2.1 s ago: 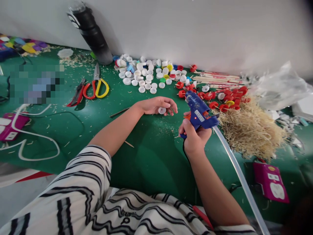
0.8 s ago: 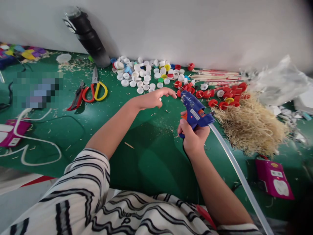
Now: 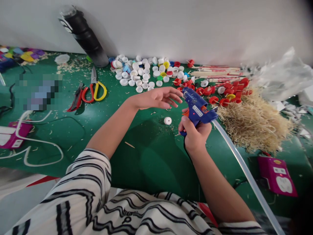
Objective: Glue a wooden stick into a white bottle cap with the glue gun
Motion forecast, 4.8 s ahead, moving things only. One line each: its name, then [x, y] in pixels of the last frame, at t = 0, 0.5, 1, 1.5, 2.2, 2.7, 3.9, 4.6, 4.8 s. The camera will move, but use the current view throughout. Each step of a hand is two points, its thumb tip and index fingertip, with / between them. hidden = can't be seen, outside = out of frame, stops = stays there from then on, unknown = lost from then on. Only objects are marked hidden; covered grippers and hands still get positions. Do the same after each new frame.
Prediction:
blue hot glue gun: [197, 108] [198, 108] [197, 108] [196, 108] [195, 108] [196, 108] [197, 105] [186, 106] [180, 108]
left hand: [170, 107]/[182, 96] [161, 93]/[174, 73] [163, 94]/[174, 70] [163, 91]/[174, 69] [162, 86]/[166, 71] [164, 85]/[163, 71] [169, 105]/[169, 73] [113, 137]/[118, 130] [117, 122]/[117, 115]
right hand: [181, 114]/[183, 113] [181, 114]/[184, 112] [181, 114]/[183, 112] [180, 114]/[182, 113] [179, 115]/[182, 113] [180, 115]/[182, 113] [184, 112]/[185, 110] [176, 114]/[177, 110] [170, 118]/[175, 112]

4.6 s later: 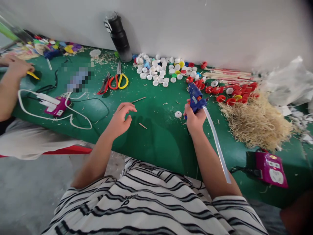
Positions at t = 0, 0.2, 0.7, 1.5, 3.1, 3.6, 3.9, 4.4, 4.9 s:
blue hot glue gun: [196, 98] [190, 100] [178, 113] [180, 121] [176, 123] [172, 134] [175, 125] [182, 108] [180, 111]
thin dark stick: [137, 101] [138, 100] [152, 95] [152, 101] [152, 101] [150, 98] [149, 102] [153, 102] [152, 102]
left hand: [132, 116]/[136, 112] [135, 107]/[135, 102] [154, 98]/[153, 101] [154, 104]/[155, 107] [153, 104]/[154, 106] [151, 101]/[152, 104] [150, 104]/[153, 104] [155, 104]/[157, 102] [155, 103]/[158, 100]
right hand: [186, 104]/[187, 101] [181, 107]/[185, 104] [172, 119]/[174, 113] [169, 126]/[171, 122] [167, 127]/[169, 124] [161, 137]/[167, 130] unknown

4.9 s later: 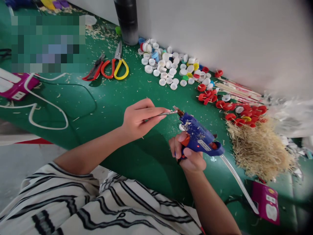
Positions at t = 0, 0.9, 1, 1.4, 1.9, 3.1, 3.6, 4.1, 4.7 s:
blue hot glue gun: [199, 136] [198, 136] [198, 136] [198, 137] [197, 138] [199, 139] [194, 141] [203, 137] [198, 126]
thin dark stick: [162, 115] [163, 114] [163, 114] [162, 115] [161, 115] [160, 114] [161, 115] [159, 107] [165, 116]
left hand: [164, 116]/[171, 113] [165, 116]/[172, 115] [166, 117]/[173, 115] [168, 118]/[176, 116] [168, 117]/[176, 117] [166, 115]/[173, 113] [167, 116]/[173, 115] [163, 109]/[169, 110] [166, 117]/[171, 114]
right hand: [183, 149]/[178, 140] [182, 149]/[178, 141] [182, 149]/[178, 141] [181, 150]/[178, 142] [180, 150]/[177, 141] [179, 149]/[179, 139] [175, 148]/[177, 140] [183, 148]/[182, 138] [196, 135]/[189, 136]

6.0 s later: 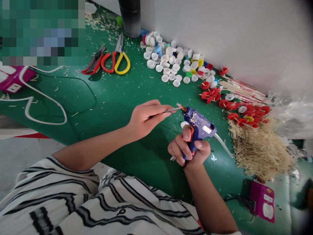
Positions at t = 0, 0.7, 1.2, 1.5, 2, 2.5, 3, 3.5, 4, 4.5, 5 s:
blue hot glue gun: [199, 126] [200, 124] [203, 125] [203, 128] [205, 127] [202, 129] [212, 123] [208, 123] [210, 124] [210, 141] [210, 138]
thin dark stick: [165, 112] [163, 107] [168, 116] [164, 109] [160, 105] [163, 109] [151, 92] [150, 92] [167, 103] [167, 117] [166, 118]
left hand: [169, 114]/[178, 111] [169, 107]/[174, 105] [170, 118]/[178, 115] [169, 111]/[176, 110] [166, 105]/[171, 106] [169, 109]/[173, 109] [153, 82]/[163, 84] [149, 82]/[164, 82] [170, 104]/[176, 112] [173, 122]/[175, 123] [173, 125]/[176, 122]
right hand: [197, 142]/[190, 142] [198, 141]/[190, 141] [199, 140]/[189, 139] [197, 144]/[188, 143] [199, 143]/[189, 142] [194, 146]/[186, 144] [205, 138]/[198, 135] [200, 137]/[193, 133] [207, 140]/[199, 139] [207, 160]/[191, 154] [207, 156]/[192, 150]

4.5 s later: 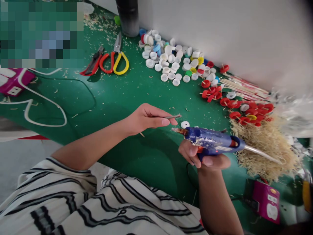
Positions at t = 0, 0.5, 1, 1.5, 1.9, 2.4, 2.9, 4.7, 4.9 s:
blue hot glue gun: [210, 142] [210, 138] [209, 141] [210, 145] [211, 143] [216, 141] [196, 146] [215, 154] [216, 138]
thin dark stick: [166, 117] [165, 119] [164, 125] [161, 126] [163, 126] [162, 119] [166, 115] [160, 114] [163, 119]
left hand: [172, 122]/[175, 123] [172, 125]/[175, 122] [172, 132]/[177, 128] [170, 133]/[172, 131] [171, 133]/[174, 132] [170, 127]/[174, 124] [173, 121]/[175, 117] [167, 118]/[173, 117] [169, 124]/[176, 125]
right hand: [207, 161]/[191, 155] [207, 157]/[191, 151] [206, 158]/[190, 152] [205, 163]/[190, 157] [206, 161]/[191, 153] [209, 162]/[195, 151] [181, 147]/[182, 144] [189, 151]/[190, 144] [202, 162]/[188, 147]

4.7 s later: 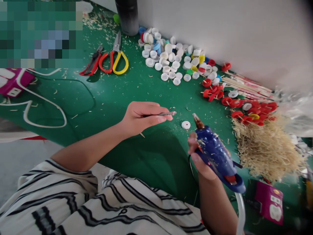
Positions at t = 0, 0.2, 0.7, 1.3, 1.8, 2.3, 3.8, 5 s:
blue hot glue gun: [217, 155] [219, 139] [210, 133] [232, 123] [229, 118] [195, 121] [196, 121] [206, 117]
thin dark stick: [160, 115] [163, 120] [162, 121] [163, 114] [162, 112] [169, 123] [173, 128] [174, 124]
left hand: [167, 119]/[173, 117] [170, 125]/[176, 125] [172, 127]/[177, 128] [164, 115]/[169, 112] [161, 112]/[165, 111] [169, 124]/[174, 123] [170, 127]/[175, 127] [169, 125]/[173, 124]
right hand: [190, 152]/[191, 145] [203, 164]/[189, 148] [211, 159]/[200, 153] [234, 135]/[210, 130] [228, 121]/[209, 121] [182, 128]/[182, 122] [180, 128]/[183, 122] [179, 127]/[191, 117]

